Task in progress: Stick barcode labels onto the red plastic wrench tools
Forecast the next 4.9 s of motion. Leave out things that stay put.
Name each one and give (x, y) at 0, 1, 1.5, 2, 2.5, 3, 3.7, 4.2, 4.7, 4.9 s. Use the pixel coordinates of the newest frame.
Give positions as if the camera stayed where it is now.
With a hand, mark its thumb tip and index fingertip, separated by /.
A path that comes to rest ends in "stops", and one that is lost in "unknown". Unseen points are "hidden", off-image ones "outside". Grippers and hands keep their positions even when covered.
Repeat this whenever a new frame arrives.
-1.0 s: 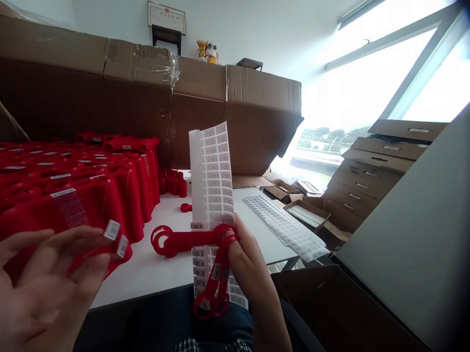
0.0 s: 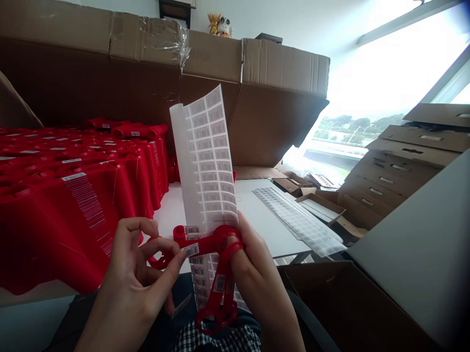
bunch of red plastic wrenches: (220, 262) (220, 262) (223, 263) (228, 264) (230, 261) (230, 263) (236, 254) (225, 252) (223, 245) (218, 245)
white barcode label sheet: (209, 199) (208, 197) (210, 201) (213, 212) (221, 203) (222, 198) (237, 188) (235, 173) (228, 205) (220, 211)
small barcode sticker: (192, 250) (191, 250) (194, 250) (202, 256) (203, 252) (203, 253) (211, 239) (200, 236) (204, 230) (203, 229)
small barcode sticker: (182, 305) (182, 303) (186, 298) (200, 305) (200, 301) (201, 300) hidden hidden hidden hidden
left hand: (190, 244)/(156, 229) (188, 250)/(159, 236) (191, 245)/(165, 233) (197, 250)/(173, 238) (198, 249)/(175, 230) (200, 248)/(179, 233) (205, 230)/(174, 218) (195, 221)/(177, 214) (179, 218)/(167, 215) (172, 218)/(160, 215)
right hand: (225, 229)/(222, 238) (224, 234)/(221, 239) (228, 231)/(225, 239) (230, 226)/(223, 229) (235, 226)/(229, 230) (236, 228)/(232, 235) (243, 226)/(237, 227) (235, 228)/(225, 213) (237, 208)/(224, 196) (226, 208)/(216, 203)

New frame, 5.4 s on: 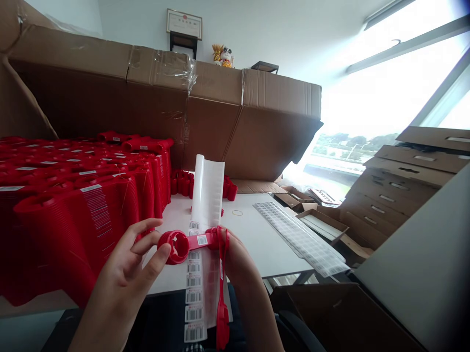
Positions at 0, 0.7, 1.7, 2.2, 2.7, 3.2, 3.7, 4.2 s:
bunch of red plastic wrenches: (214, 254) (217, 261) (219, 263) (224, 260) (217, 264) (214, 280) stops
white barcode label sheet: (206, 235) (214, 229) (232, 212) (227, 219) (213, 221) (195, 224) stops
small barcode sticker: (202, 240) (214, 272) (211, 264) (229, 284) (217, 288) (215, 309) stops
left hand: (170, 234)/(160, 220) (174, 238)/(159, 225) (176, 251)/(168, 241) (166, 233)/(164, 245) (163, 264)/(151, 238) (163, 259)/(147, 282) (160, 262)/(144, 279) (166, 254)/(151, 272)
right hand: (209, 225)/(206, 232) (218, 228)/(212, 226) (237, 227)/(225, 212) (232, 229)/(219, 220) (224, 233)/(212, 233) (215, 252)/(204, 252) (214, 255)/(205, 257) (213, 252)/(206, 260)

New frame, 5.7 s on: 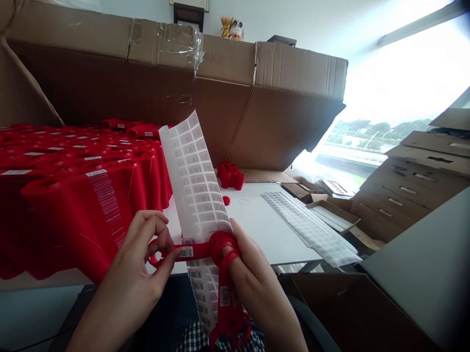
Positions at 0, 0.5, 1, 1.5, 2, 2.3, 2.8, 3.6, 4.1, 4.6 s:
bunch of red plastic wrenches: (223, 269) (227, 255) (227, 252) (232, 247) (236, 262) (235, 264) (226, 266) (218, 271) (218, 272) (213, 273)
white barcode label sheet: (202, 213) (223, 204) (231, 201) (234, 213) (235, 213) (235, 214) (219, 217) (215, 222) (213, 227) (210, 230)
small barcode sticker: (225, 296) (223, 281) (225, 276) (238, 268) hidden hidden hidden hidden hidden hidden
small barcode sticker: (186, 251) (198, 231) (196, 230) (215, 233) (229, 273) (228, 274) (217, 278) (209, 289) (209, 290) (205, 288)
left hand: (176, 240)/(165, 247) (190, 219)/(169, 209) (178, 212)/(174, 209) (160, 226)/(161, 212) (172, 251)/(182, 263) (201, 251)/(193, 252) (201, 239)/(197, 246) (200, 241)/(189, 250) (201, 246)/(193, 246) (196, 232)/(190, 244)
right hand: (223, 241)/(213, 247) (233, 228)/(225, 210) (236, 222)/(225, 203) (242, 210)/(229, 207) (250, 216)/(235, 210) (250, 225)/(232, 210) (237, 233)/(225, 218) (230, 244)/(217, 221) (230, 252)/(222, 214) (229, 258)/(219, 217)

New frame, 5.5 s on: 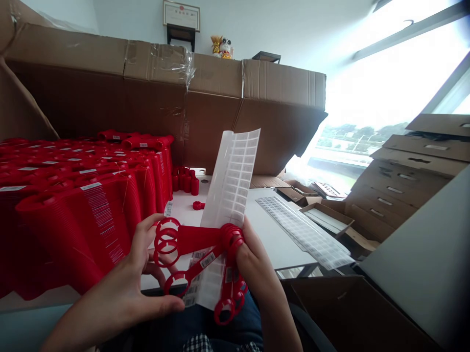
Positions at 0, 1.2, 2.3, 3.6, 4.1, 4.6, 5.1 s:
bunch of red plastic wrenches: (216, 258) (229, 268) (231, 272) (229, 281) (231, 276) (229, 275) (237, 269)
white barcode label sheet: (224, 215) (236, 219) (221, 227) (210, 227) (218, 224) (217, 222) (225, 226)
small barcode sticker: (208, 260) (223, 271) (239, 298) (239, 316) (237, 304) (237, 309) (247, 293)
small barcode sticker: (168, 208) (164, 217) hidden (192, 256) (199, 245) (198, 249) (205, 248)
small barcode sticker: hidden (176, 229) hidden (181, 299) (155, 230) (165, 216) (150, 226)
left hand: (183, 280)/(164, 216) (183, 268)/(160, 225) unknown
right hand: (228, 228)/(222, 206) (243, 226)/(232, 205) (228, 239)/(220, 225) (226, 258)/(216, 237) (229, 248)/(220, 233) (226, 246)/(218, 220) (230, 231)/(220, 215)

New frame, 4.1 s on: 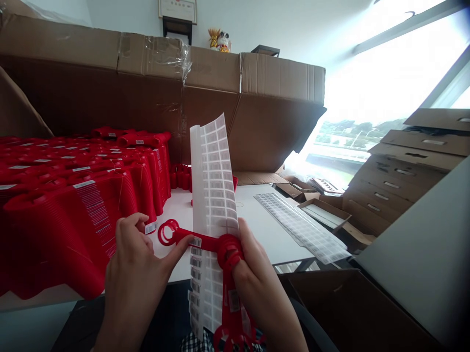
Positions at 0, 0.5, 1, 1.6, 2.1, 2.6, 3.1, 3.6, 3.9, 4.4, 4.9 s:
bunch of red plastic wrenches: (228, 272) (225, 272) (233, 265) (232, 266) (229, 268) (225, 276) (225, 276) (225, 277) (224, 277) (225, 277) (215, 275)
white barcode label sheet: (214, 221) (214, 219) (222, 223) (219, 223) (224, 218) (215, 220) (215, 220) (214, 221) (214, 221) (214, 221) (212, 214)
small barcode sticker: (234, 300) (233, 305) (243, 289) hidden hidden hidden hidden hidden hidden hidden hidden
small barcode sticker: (195, 242) (195, 246) (201, 245) (233, 283) (225, 274) (217, 287) (218, 287) (216, 287) (217, 288) (217, 289) (204, 286)
small barcode sticker: (151, 228) (160, 214) (144, 224) (158, 237) (178, 244) (194, 250) (192, 250) (193, 248) (192, 248) (192, 248) (185, 242)
left hand: (188, 231)/(149, 220) (190, 232)/(156, 217) (150, 233)/(131, 224) (168, 250)/(141, 229) unknown
right hand: (225, 245)/(217, 230) (223, 243)/(215, 217) (226, 227)/(217, 211) (224, 226)/(216, 215) (230, 223)/(223, 205) (224, 232)/(220, 234) (224, 233)/(221, 235) (223, 233)/(221, 237) (222, 234)/(223, 239) (223, 234)/(219, 236) (219, 236)/(213, 213)

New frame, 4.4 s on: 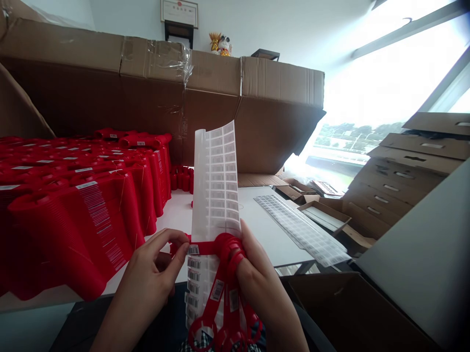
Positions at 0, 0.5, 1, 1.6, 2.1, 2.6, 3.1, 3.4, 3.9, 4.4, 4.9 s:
bunch of red plastic wrenches: (225, 279) (216, 276) (223, 268) (228, 264) (229, 266) (233, 259) (234, 258) (230, 262) (220, 273) stops
white barcode label sheet: (215, 223) (213, 216) (221, 218) (224, 224) (225, 224) (238, 214) (242, 209) (236, 211) (220, 218) stops
small barcode sticker: (217, 290) (205, 287) (216, 278) (231, 281) (233, 286) (235, 267) (233, 265) (232, 269) (216, 284) (215, 287) (215, 290)
small barcode sticker: (193, 249) (186, 244) (193, 241) (208, 253) (218, 280) (223, 254) (223, 257) (220, 259) (203, 274) (202, 276) (200, 278)
small barcode sticker: hidden hidden hidden hidden hidden hidden hidden (196, 266) (193, 242) stops
left hand: (194, 239)/(187, 247) (192, 231)/(170, 215) (176, 226)/(163, 219) (166, 242)/(158, 230) (167, 238)/(152, 221) (185, 250)/(192, 258) (201, 263)/(195, 275) (194, 258)/(187, 272) (191, 236)/(186, 246) (192, 235)/(186, 244) (191, 234)/(184, 242)
right hand: (223, 235)/(219, 238) (219, 237)/(214, 214) (226, 225)/(218, 206) (230, 225)/(222, 213) (232, 228)/(222, 212) (250, 219)/(240, 203) (248, 217)/(240, 200) (240, 223)/(234, 207) (226, 235)/(218, 222) (226, 236)/(216, 215) (226, 238)/(214, 221)

